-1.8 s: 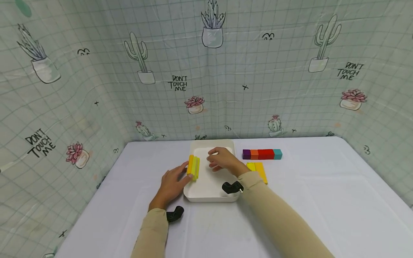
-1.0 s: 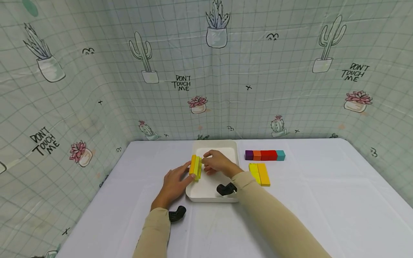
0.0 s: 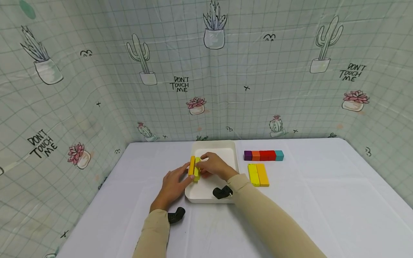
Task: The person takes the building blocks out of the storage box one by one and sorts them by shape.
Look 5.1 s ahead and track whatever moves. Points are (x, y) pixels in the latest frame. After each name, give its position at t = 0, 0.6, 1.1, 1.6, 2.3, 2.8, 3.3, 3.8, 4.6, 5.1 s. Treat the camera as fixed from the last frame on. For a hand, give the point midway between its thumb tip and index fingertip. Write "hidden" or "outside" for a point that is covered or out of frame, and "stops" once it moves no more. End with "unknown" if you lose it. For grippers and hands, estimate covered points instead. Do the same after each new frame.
pale lime-yellow rectangular block: (197, 168) (199, 168) (201, 166) (217, 163) (231, 160) (243, 161) (257, 162) (266, 162) (273, 170) (273, 172)
right hand: (200, 161) (203, 161) (205, 159) (220, 155) (234, 152) (245, 153) (259, 153) (268, 155) (274, 162) (273, 162)

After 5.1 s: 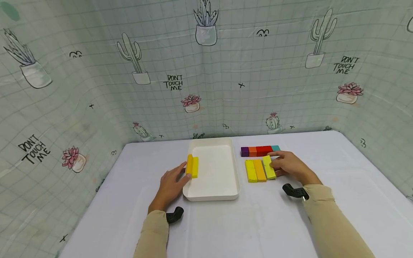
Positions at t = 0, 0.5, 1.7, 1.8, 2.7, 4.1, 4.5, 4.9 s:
right hand: (270, 158) (268, 160) (269, 161) (269, 161) (272, 157) (236, 145) (224, 145) (212, 150)

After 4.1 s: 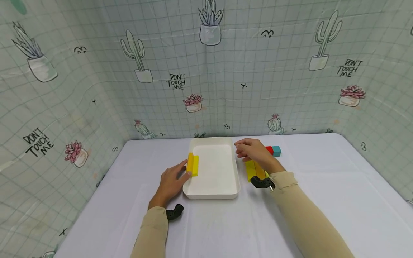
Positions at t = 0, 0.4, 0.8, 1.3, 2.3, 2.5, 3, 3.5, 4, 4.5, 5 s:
orange-yellow rectangular block: (190, 163) (190, 163) (190, 163) (190, 163) (190, 162) (190, 162) (191, 162) (192, 163) (195, 162) (204, 157) (211, 155)
right hand: (237, 145) (225, 145) (212, 150) (204, 152) (192, 157) (192, 158) (192, 157) (192, 159) (196, 158) (205, 153) (213, 151)

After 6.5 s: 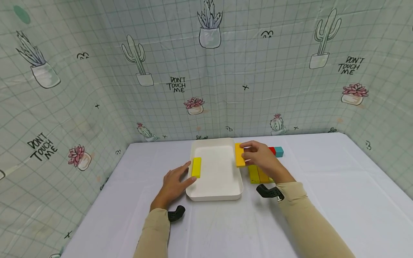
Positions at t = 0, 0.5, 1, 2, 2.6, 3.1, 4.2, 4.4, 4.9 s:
orange-yellow rectangular block: (239, 155) (253, 151) (262, 151) (273, 152) (280, 158) (280, 164) (278, 169) (278, 170) (277, 173)
right hand: (241, 150) (254, 147) (263, 147) (275, 147) (280, 151) (281, 157) (280, 163) (280, 164) (280, 161)

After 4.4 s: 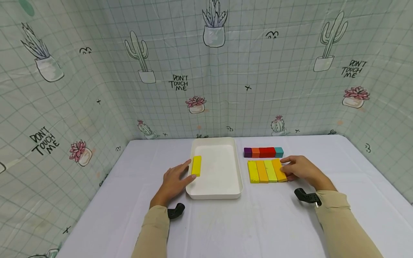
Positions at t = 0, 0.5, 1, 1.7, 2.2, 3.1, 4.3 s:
right hand: (280, 165) (281, 162) (268, 155) (246, 152) (231, 149) (209, 157) (200, 162)

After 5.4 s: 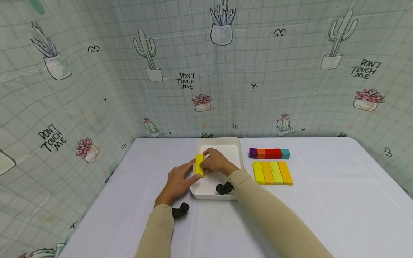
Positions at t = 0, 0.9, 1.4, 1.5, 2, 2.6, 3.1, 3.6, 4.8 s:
bright yellow rectangular block: (199, 166) (207, 159) (215, 154) (218, 154) (232, 154) (245, 154) (262, 156) (276, 158) (294, 166)
right hand: (203, 160) (210, 153) (219, 148) (221, 147) (235, 148) (248, 147) (264, 149) (278, 150) (296, 158)

